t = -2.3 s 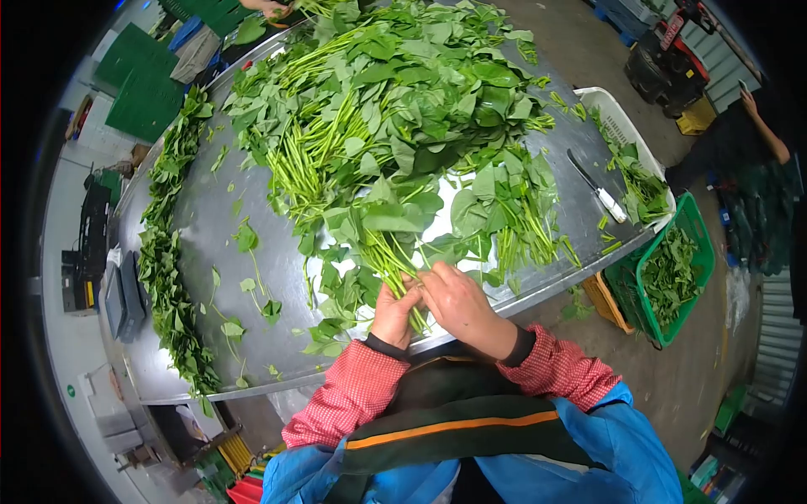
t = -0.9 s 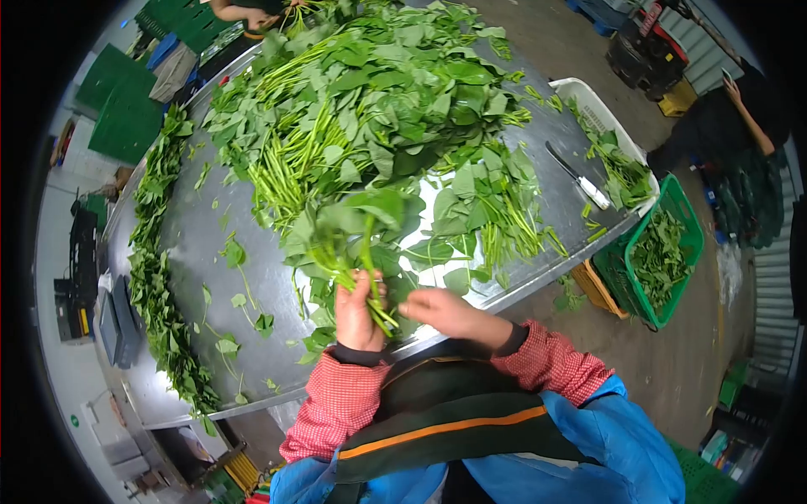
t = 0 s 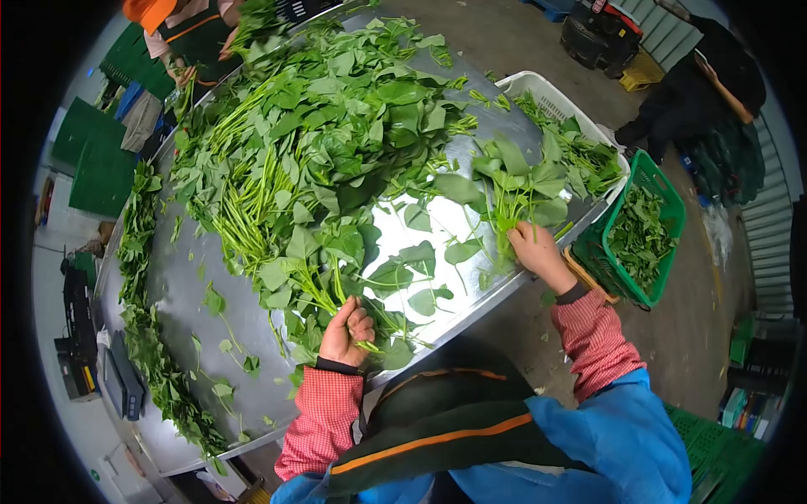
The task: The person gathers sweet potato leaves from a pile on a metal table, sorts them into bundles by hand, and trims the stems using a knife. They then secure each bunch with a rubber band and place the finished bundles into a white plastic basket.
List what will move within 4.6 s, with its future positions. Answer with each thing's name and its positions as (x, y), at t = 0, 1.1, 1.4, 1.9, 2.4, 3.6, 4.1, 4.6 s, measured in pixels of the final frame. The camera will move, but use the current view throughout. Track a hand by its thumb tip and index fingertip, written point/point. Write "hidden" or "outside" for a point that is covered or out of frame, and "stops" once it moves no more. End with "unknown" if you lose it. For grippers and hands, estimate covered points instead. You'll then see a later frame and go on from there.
bunch of sweet potato leaves: (315, 280) (321, 261) (291, 266) (308, 262) (292, 253) (369, 241) (353, 248) (392, 225)
left hand: (347, 296)/(354, 300) (376, 275)/(359, 280) (332, 277)/(318, 284) (352, 275)/(340, 281) (341, 266)/(331, 276) (414, 282)/(409, 281) (394, 287)/(390, 289) (423, 259)/(422, 271)
right hand: (509, 231)/(511, 241) (423, 280)/(433, 281) (434, 282)/(444, 281) (423, 278)/(422, 298) (421, 287)/(443, 299) (418, 243)/(419, 226) (638, 190)/(649, 183) (497, 190)/(510, 188)

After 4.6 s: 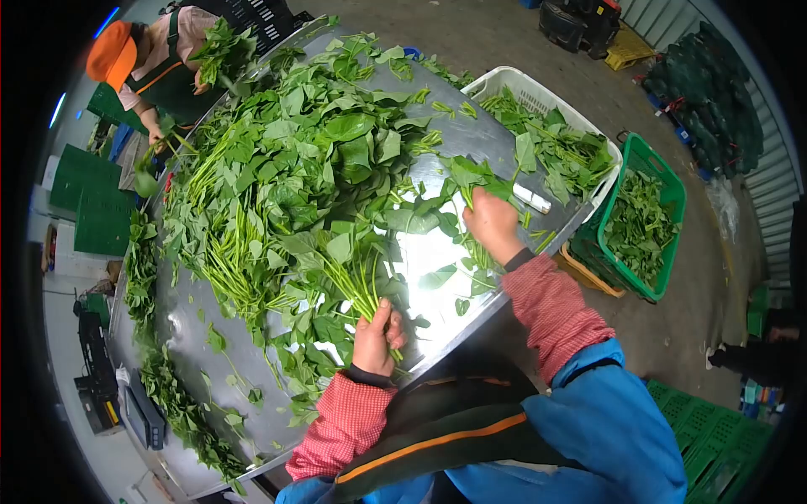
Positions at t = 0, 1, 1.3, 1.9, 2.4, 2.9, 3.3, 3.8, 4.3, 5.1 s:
bunch of sweet potato leaves: (349, 271) (334, 257) (327, 269) (303, 282) (282, 296) (310, 294) (357, 266) (338, 287) (335, 289) (317, 314)
left hand: (384, 301)/(385, 311) (394, 290)/(378, 284) (376, 293)/(360, 290) (360, 298)/(346, 301) (340, 316)/(330, 314) (351, 312)/(359, 310) (424, 296)/(413, 294) (395, 310)/(385, 308) (371, 339)/(372, 326) (368, 352)/(366, 337)
right hand: (463, 212)/(478, 208) (416, 247)/(424, 250) (398, 288)/(407, 289) (377, 328)/(388, 305) (438, 258)/(450, 240) (485, 199)/(477, 206) (419, 234)/(413, 237) (408, 321)/(414, 316) (388, 311)/(384, 308) (369, 321)/(373, 322)

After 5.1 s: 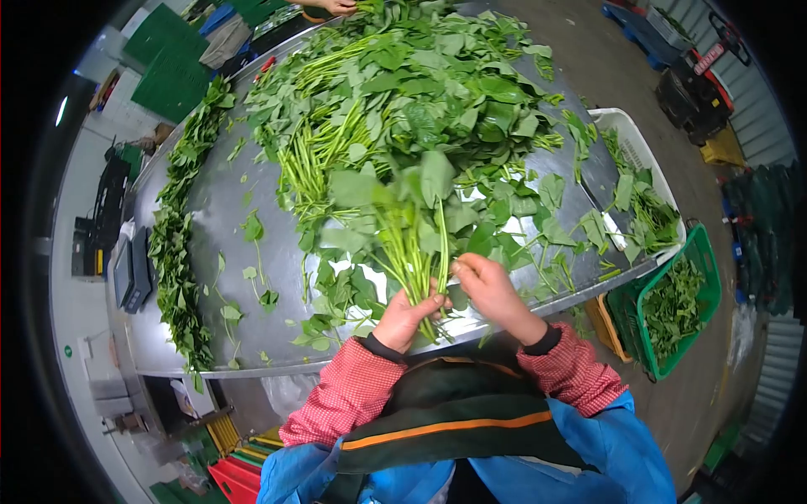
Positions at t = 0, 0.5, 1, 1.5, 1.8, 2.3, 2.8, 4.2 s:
bunch of sweet potato leaves: (403, 239) (307, 245) (228, 275) (205, 311) (158, 300) (146, 288) hidden hidden
thick bunch of sweet potato leaves: hidden hidden hidden hidden hidden hidden (279, 162) (213, 228)
left hand: (439, 297)/(440, 283) (324, 304)/(331, 301) (216, 311)/(210, 301) (208, 343)/(215, 338) (162, 354)/(168, 342) (213, 343)/(216, 336) (235, 228)/(250, 215) (226, 240)/(243, 232)
right hand: (457, 267)/(455, 270) (361, 294)/(369, 291) (249, 346)/(254, 341) (202, 328)/(184, 319) (161, 306)/(153, 302) (150, 318)/(141, 298) (287, 189)/(304, 175) (247, 244)/(243, 222)

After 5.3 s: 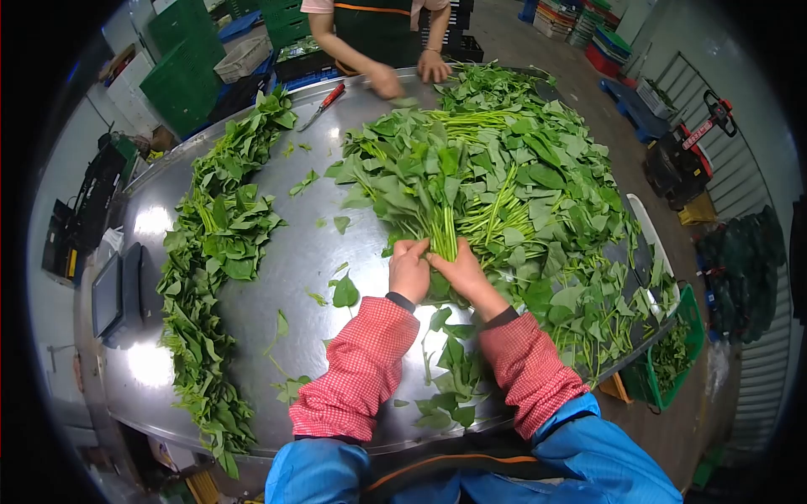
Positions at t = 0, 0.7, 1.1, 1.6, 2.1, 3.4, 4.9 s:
thick bunch of sweet potato leaves: (426, 208) (491, 206) (386, 290) (466, 317) (492, 367) (633, 321) (574, 313)
white-handled knife: (642, 290) (642, 290) (642, 290) (642, 290) (642, 290) (649, 321) (648, 296)
left hand: (418, 259)/(427, 241) (445, 238)/(439, 237) (396, 361)/(404, 346) (433, 382)/(426, 358) (526, 385)/(558, 357) (640, 313)/(638, 295) (570, 368)/(591, 350)
right hand: (436, 257)/(446, 246) (486, 253)/(480, 254) (402, 372)/(417, 334) (491, 355)/(465, 362) (537, 385)/(529, 381) (641, 316)/(644, 316) (642, 301)/(648, 289)

